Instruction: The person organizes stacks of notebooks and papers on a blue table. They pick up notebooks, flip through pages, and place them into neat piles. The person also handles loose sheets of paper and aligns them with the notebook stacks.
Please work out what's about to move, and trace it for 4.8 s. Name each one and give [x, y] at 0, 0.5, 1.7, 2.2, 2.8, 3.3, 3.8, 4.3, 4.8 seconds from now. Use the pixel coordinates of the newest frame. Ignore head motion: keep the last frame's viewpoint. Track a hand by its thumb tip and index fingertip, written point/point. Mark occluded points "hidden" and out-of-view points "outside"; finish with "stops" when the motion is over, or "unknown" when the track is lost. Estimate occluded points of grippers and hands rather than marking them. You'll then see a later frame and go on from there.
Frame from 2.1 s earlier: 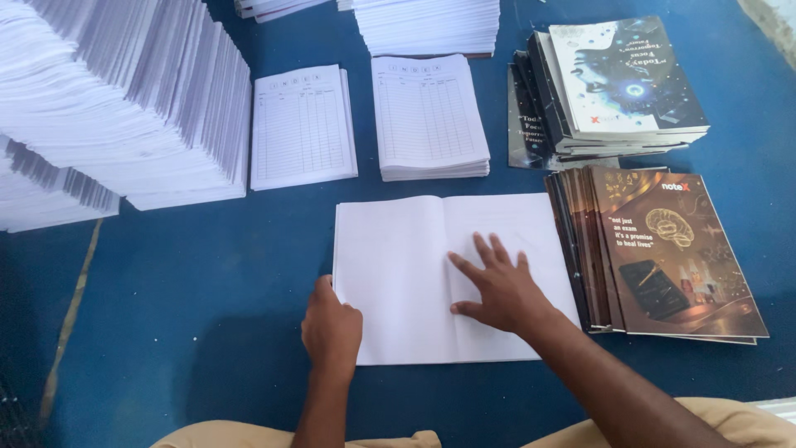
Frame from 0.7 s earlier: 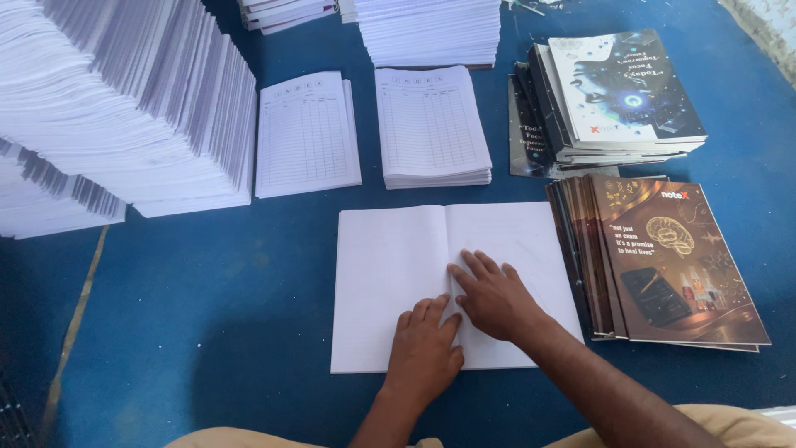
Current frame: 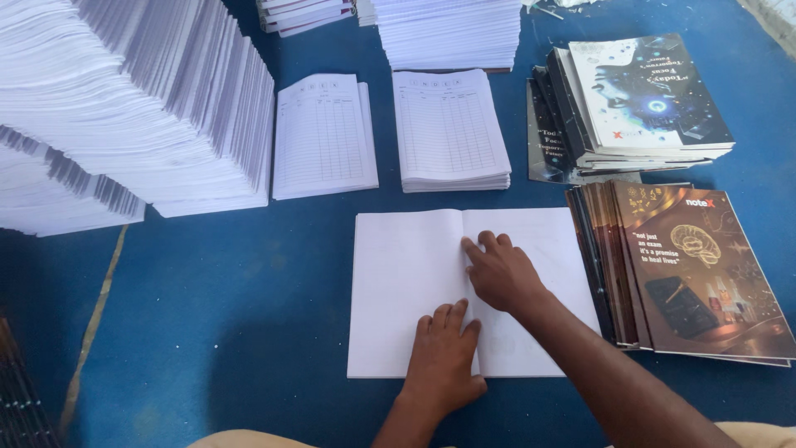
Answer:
tall stack of ruled paper: [155, 97] [155, 97] [155, 97] [155, 97] [155, 97] [155, 97] [155, 97] [135, 107] [114, 103]
left hand: [474, 381]/[475, 325] [476, 379]/[474, 323] [479, 375]/[477, 317] [436, 319]/[423, 291] [255, 228]/[259, 226] [182, 209]/[168, 205] [129, 184]/[140, 175] [99, 169]/[135, 178] [104, 171]/[118, 175]
right hand: [471, 269]/[470, 237] [472, 257]/[466, 223] [477, 295]/[477, 261] [479, 290]/[473, 259] [379, 256]/[386, 247] [310, 230]/[316, 206] [266, 176]/[274, 177] [241, 147]/[261, 156] [201, 193]/[256, 141]

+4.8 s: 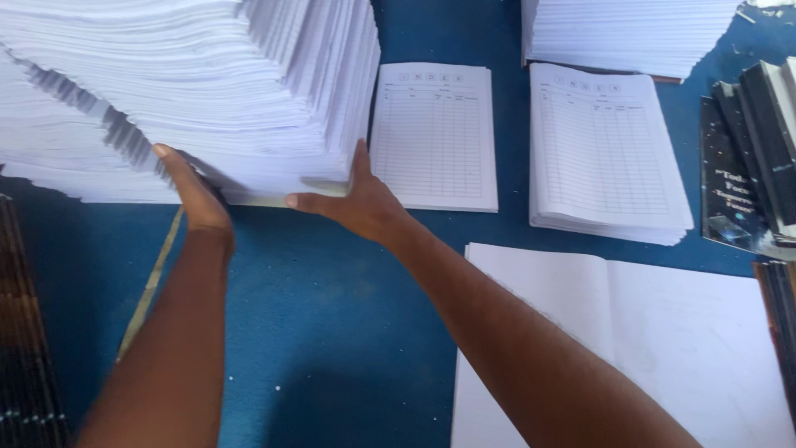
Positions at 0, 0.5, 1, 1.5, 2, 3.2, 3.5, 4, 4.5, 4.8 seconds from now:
tall stack of ruled paper: [236, 90] [193, 79] [180, 86] [167, 111] [109, 156] [98, 249] [109, 252] [127, 263] [121, 247] [130, 260]
left hand: [159, 154]/[169, 152] [154, 160]/[178, 155] [170, 186]/[189, 182] [166, 235]/[187, 222] [158, 292]/[184, 268] [123, 402]/[178, 341] [126, 417]/[178, 348] [111, 447]/[163, 357] [120, 429]/[165, 352] outside/[145, 369]
right hand: [288, 205]/[354, 135] [284, 198]/[354, 149] [295, 219]/[350, 164] [298, 278]/[352, 202] [296, 357]/[360, 253] outside/[368, 368] outside/[374, 384] outside/[371, 398] outside/[375, 403] outside/[386, 413]

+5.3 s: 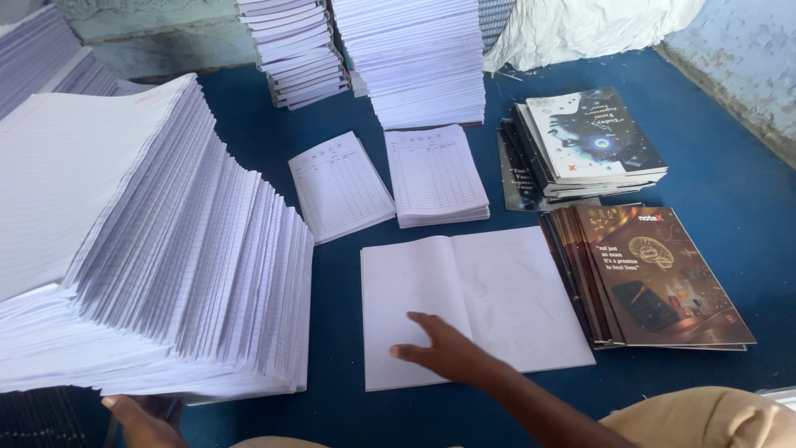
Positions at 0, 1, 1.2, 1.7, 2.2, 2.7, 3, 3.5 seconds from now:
tall stack of ruled paper: [137, 259] [154, 259] stops
left hand: [104, 403]/[133, 373] [278, 368]/[254, 371] [297, 356]/[265, 361] [390, 320]/[362, 311] [378, 313]/[352, 312] [373, 313]/[366, 310] [377, 321]/[357, 301] [384, 306]/[366, 283]
right hand: [395, 351]/[411, 319] [464, 353]/[467, 310] [464, 352]/[464, 312] [463, 349]/[462, 314] [462, 349]/[461, 312] [458, 346]/[459, 312] stops

